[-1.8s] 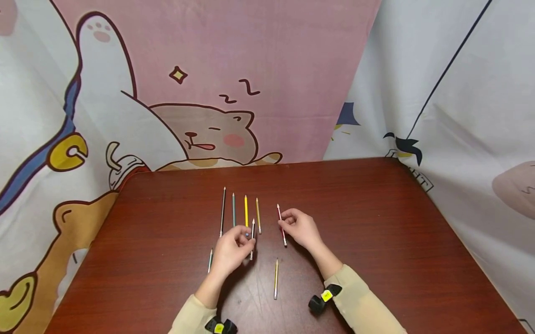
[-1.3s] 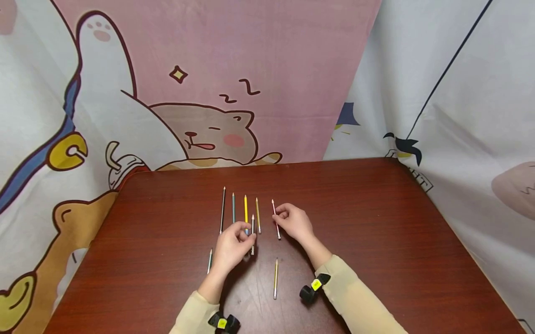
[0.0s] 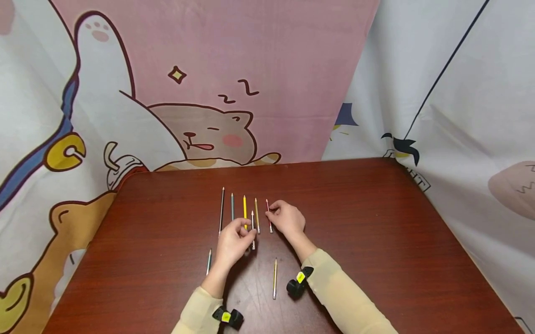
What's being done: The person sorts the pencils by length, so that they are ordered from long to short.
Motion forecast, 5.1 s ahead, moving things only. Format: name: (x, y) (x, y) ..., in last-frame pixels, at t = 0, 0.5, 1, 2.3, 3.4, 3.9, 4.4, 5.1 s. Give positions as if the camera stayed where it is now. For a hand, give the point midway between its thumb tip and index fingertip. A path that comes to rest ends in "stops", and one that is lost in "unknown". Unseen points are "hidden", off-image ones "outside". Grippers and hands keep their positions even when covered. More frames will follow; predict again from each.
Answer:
short black pencil: (253, 230) (257, 227) (262, 225) (277, 213) stops
left hand: (259, 228) (263, 226) (268, 224) (284, 211) (287, 214) (286, 214) (286, 214) (275, 226)
right hand: (274, 211) (277, 210) (284, 215) (310, 233) (311, 241) (309, 241) (304, 244) (297, 252)

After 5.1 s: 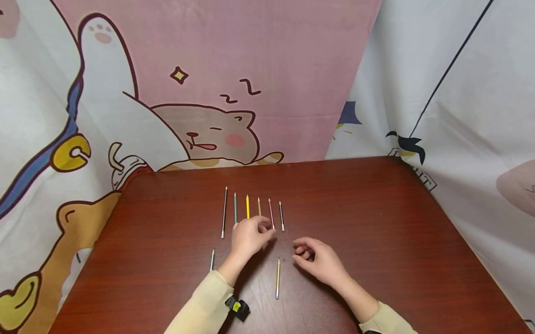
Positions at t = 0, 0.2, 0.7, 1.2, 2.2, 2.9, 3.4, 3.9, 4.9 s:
short yellow pencil: (278, 278) (278, 278) (278, 278) (278, 278) (278, 278) (273, 276) (278, 268) (274, 266) (275, 263)
left hand: (278, 226) (273, 232) (260, 246) (238, 254) (219, 258) stops
right hand: (300, 252) (298, 256) (293, 263) (290, 270) (281, 277) (277, 275) (281, 267) stops

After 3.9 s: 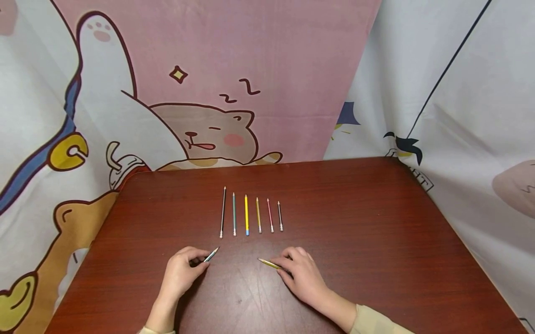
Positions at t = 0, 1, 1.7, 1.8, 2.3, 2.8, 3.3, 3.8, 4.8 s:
short yellow pencil: (273, 265) (274, 263) (286, 244) (288, 241) (293, 230) (293, 223) (292, 217) stops
short teal pencil: (210, 257) (211, 256) (216, 250) (217, 250) (229, 246) (240, 241) (252, 236) (262, 231) (277, 221)
left hand: (214, 261) (213, 259) (219, 256) (221, 256) (234, 251) (244, 247) (257, 242) (268, 236) (283, 227)
right hand: (280, 267) (283, 264) (293, 249) (295, 246) (300, 234) (299, 226) (298, 220) stops

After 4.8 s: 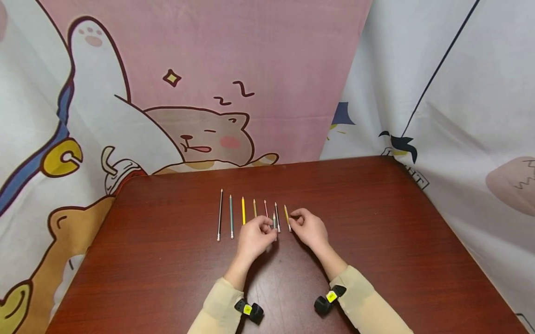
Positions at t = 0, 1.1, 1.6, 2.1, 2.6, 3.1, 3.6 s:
short yellow pencil: (288, 218) (285, 207) stops
short teal pencil: (274, 223) (293, 213) (297, 214) (298, 213) (298, 216) stops
left hand: (280, 229) (299, 216) (303, 217) (304, 217) (305, 218) (304, 219) (299, 218)
right hand: (297, 218) (320, 227) stops

